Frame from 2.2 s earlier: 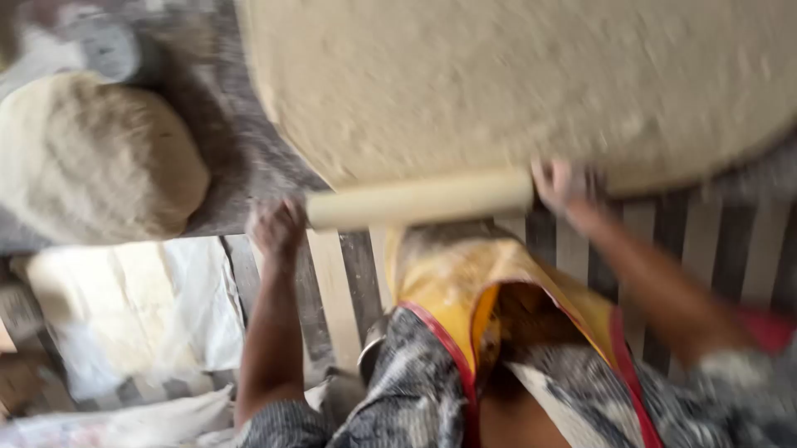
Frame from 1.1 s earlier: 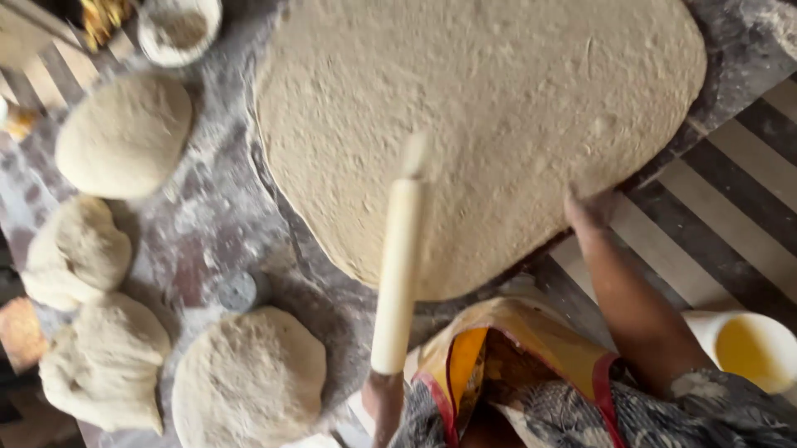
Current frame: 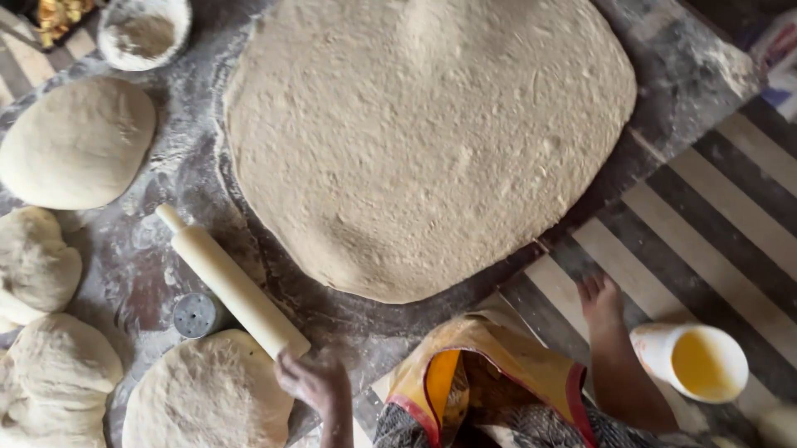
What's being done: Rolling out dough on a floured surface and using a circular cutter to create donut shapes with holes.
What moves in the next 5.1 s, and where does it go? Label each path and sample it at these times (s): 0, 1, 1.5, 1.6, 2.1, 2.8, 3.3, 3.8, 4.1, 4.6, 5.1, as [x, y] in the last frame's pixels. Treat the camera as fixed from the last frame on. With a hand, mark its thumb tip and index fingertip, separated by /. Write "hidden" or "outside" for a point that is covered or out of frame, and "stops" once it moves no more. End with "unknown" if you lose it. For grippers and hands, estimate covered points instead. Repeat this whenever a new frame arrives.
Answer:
cream rolling pin: [239, 291] [224, 345] stops
large rolled dough sheet: [430, 131] [455, 137] [454, 171] [453, 175] [458, 180] [447, 176] [434, 163] [427, 151] [440, 137] [473, 153] [482, 161]
left hand: [328, 347]/[283, 348] [380, 287]/[373, 277] [354, 397]/[349, 382] [351, 406]/[347, 393] [387, 351]/[375, 350] [462, 298]/[467, 289] [422, 281]/[415, 272] [397, 313]/[373, 303] [392, 343]/[377, 345] [462, 418]/[458, 419] [460, 402]/[453, 399]
right hand: [608, 272]/[599, 270] [590, 157]/[646, 143] [715, 173]/[687, 165] [708, 187]/[685, 180] [637, 163]/[640, 150] [457, 291]/[462, 284] [552, 235]/[548, 219] [611, 131]/[637, 102] [608, 119]/[631, 105] [683, 103]/[699, 81] [498, 140]/[496, 102]

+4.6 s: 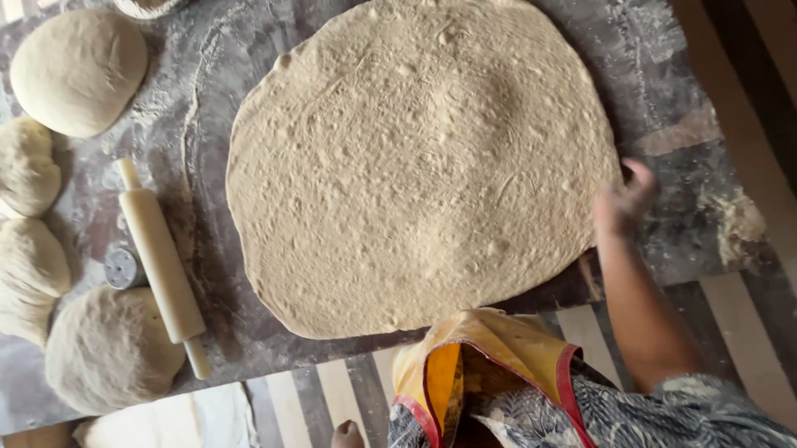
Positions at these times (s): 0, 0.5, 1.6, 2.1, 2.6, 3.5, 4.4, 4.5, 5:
large rolled dough sheet: [423, 168] [422, 177] [357, 171] [357, 171] [357, 171] [357, 171] [357, 171] [357, 171] [301, 177]
round metal donut cutter: [123, 268] [123, 268] [123, 268] [88, 255] [430, 267] [451, 272] [413, 288] [421, 298] [409, 278]
left hand: [351, 412]/[348, 413] [350, 397]/[345, 392] [145, 302]/[115, 260] [113, 255]/[30, 260] [427, 300]/[421, 256] [455, 298]/[443, 250] [409, 296]/[395, 249] [417, 305]/[407, 262] [413, 282]/[390, 246]
right hand: [610, 179]/[627, 163] [446, 163]/[454, 127] [476, 274]/[490, 247] [500, 283]/[515, 270] [457, 261]/[443, 256] [479, 266]/[468, 274] [468, 212]/[476, 193] [455, 194]/[470, 165] [443, 175]/[450, 176]

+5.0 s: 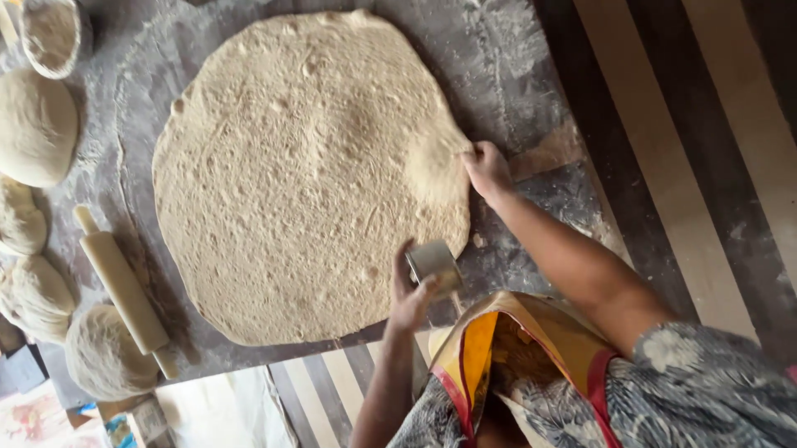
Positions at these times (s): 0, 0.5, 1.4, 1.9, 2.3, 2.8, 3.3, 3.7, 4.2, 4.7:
large rolled dough sheet: [311, 180] [289, 134] stops
round metal donut cutter: [433, 268] [413, 121] [419, 68] [459, 99] [437, 105] [427, 154] [442, 139] [407, 157] [437, 169] [410, 174]
bunch of dough scraps: hidden hidden hidden hidden hidden hidden hidden [449, 174] [456, 160] [490, 200]
raw dough donut: hidden hidden [448, 64] [484, 40] [484, 40] [484, 40] hidden hidden hidden hidden
left hand: [439, 278]/[412, 238] [424, 137]/[391, 99] [427, 71]/[401, 47] [469, 101]/[456, 70] [450, 110]/[424, 87] [441, 163]/[416, 139] [459, 142]/[433, 127] [418, 162]/[394, 142] [447, 182]/[437, 158] [427, 187]/[400, 157]
right hand: [462, 152]/[469, 150] [459, 110]/[462, 89] [450, 101]/[449, 98] [466, 104]/[454, 87] [470, 110]/[471, 107] [466, 151]/[456, 131] [463, 136]/[463, 127] [472, 172]/[470, 169] [459, 176]/[452, 158] [500, 193]/[495, 190]

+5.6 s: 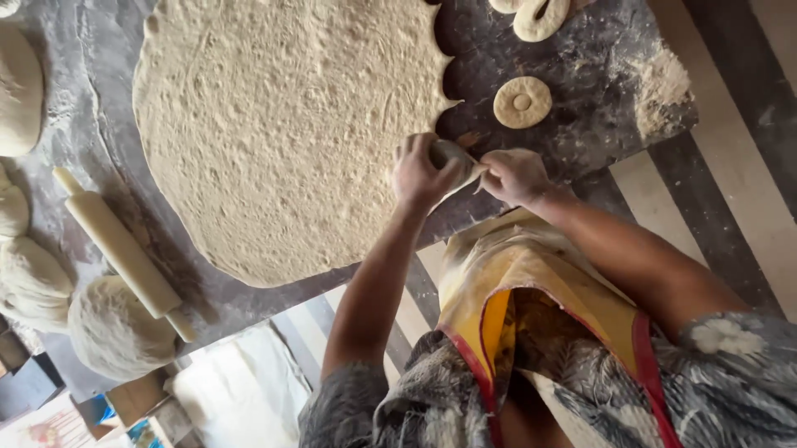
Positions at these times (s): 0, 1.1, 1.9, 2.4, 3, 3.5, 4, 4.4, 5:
round metal donut cutter: [446, 159] [406, 17] outside outside outside outside [453, 40] [457, 13] [463, 44]
bunch of dough scraps: [478, 171] [518, 47] outside outside outside outside [488, 19] [507, 41] [494, 68]
left hand: [456, 164]/[436, 140] [422, 31]/outside outside outside outside outside [470, 50]/[446, 20] [475, 14]/outside [480, 60]/[463, 19]
right hand: [481, 178]/[482, 170] outside outside outside outside outside [473, 45]/[453, 16] [519, 26]/[519, 13] [496, 62]/[492, 51]

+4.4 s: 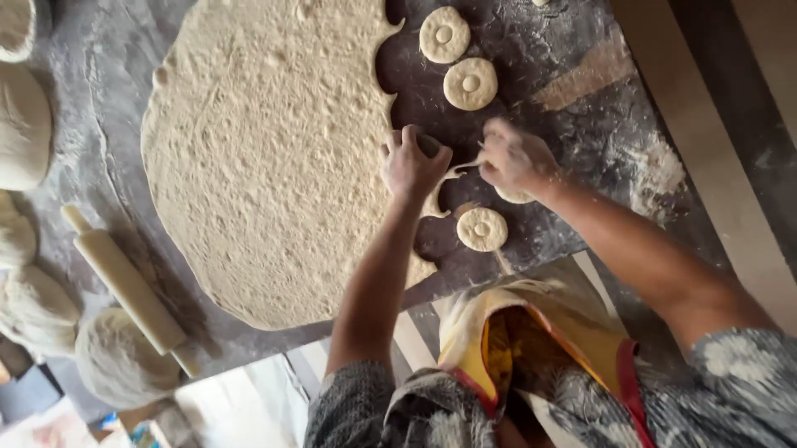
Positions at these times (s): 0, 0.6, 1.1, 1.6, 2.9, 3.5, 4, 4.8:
round metal donut cutter: [427, 149] [433, 178] [416, 226] [391, 218] [437, 299] [409, 168] outside outside
bunch of dough scraps: [476, 162] [464, 186] [458, 209] [453, 230] [588, 121] outside stops
raw dough donut: hidden hidden hidden [408, 234] [489, 78] stops
left hand: [443, 153]/[416, 130] [449, 192]/[432, 156] [424, 230]/[413, 220] [404, 224]/[377, 199] [430, 297]/[426, 277] [413, 178]/[388, 143] outside outside
right hand: [483, 168]/[483, 158] [463, 197]/[460, 186] [447, 223]/[431, 205] [456, 232]/[457, 223] [595, 153]/[600, 118] [570, 36]/[571, 21] outside outside

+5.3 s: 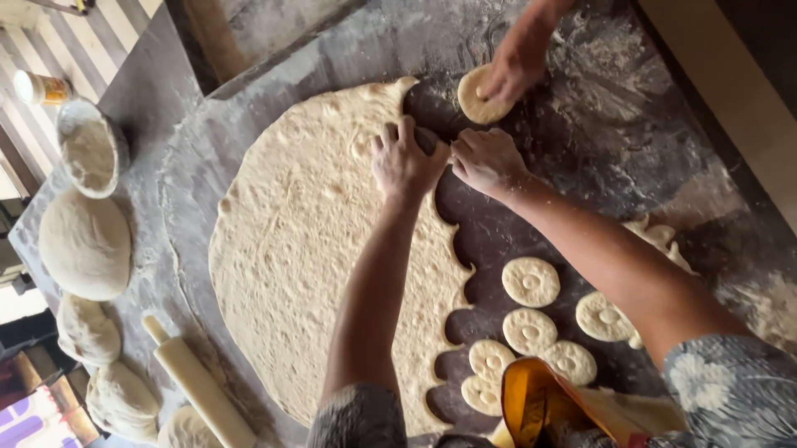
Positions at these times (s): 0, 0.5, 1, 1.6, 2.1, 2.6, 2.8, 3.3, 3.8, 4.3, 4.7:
round metal donut cutter: [423, 143] [403, 196] [372, 194] [390, 222] [399, 273] [386, 277] [417, 303] [386, 313] [404, 339] [411, 393] [389, 384]
left hand: [439, 142]/[409, 118] [412, 202]/[401, 189] [383, 200]/[355, 178] [403, 220]/[374, 204] [413, 283]/[396, 258] [402, 288]/[376, 261] [425, 308]/[413, 278] [398, 319]/[377, 292] [419, 344]/[400, 323] [419, 401]/[406, 373] [395, 388]/[375, 369]
right hand: [453, 159]/[460, 152] [432, 199]/[414, 177] [446, 211]/[428, 198] [434, 233]/[439, 226] [433, 276]/[425, 257] [451, 289]/[430, 262] [443, 290]/[454, 282] [456, 327]/[449, 293] [448, 351]/[457, 339] [425, 410]/[416, 357] [443, 408]/[445, 392]

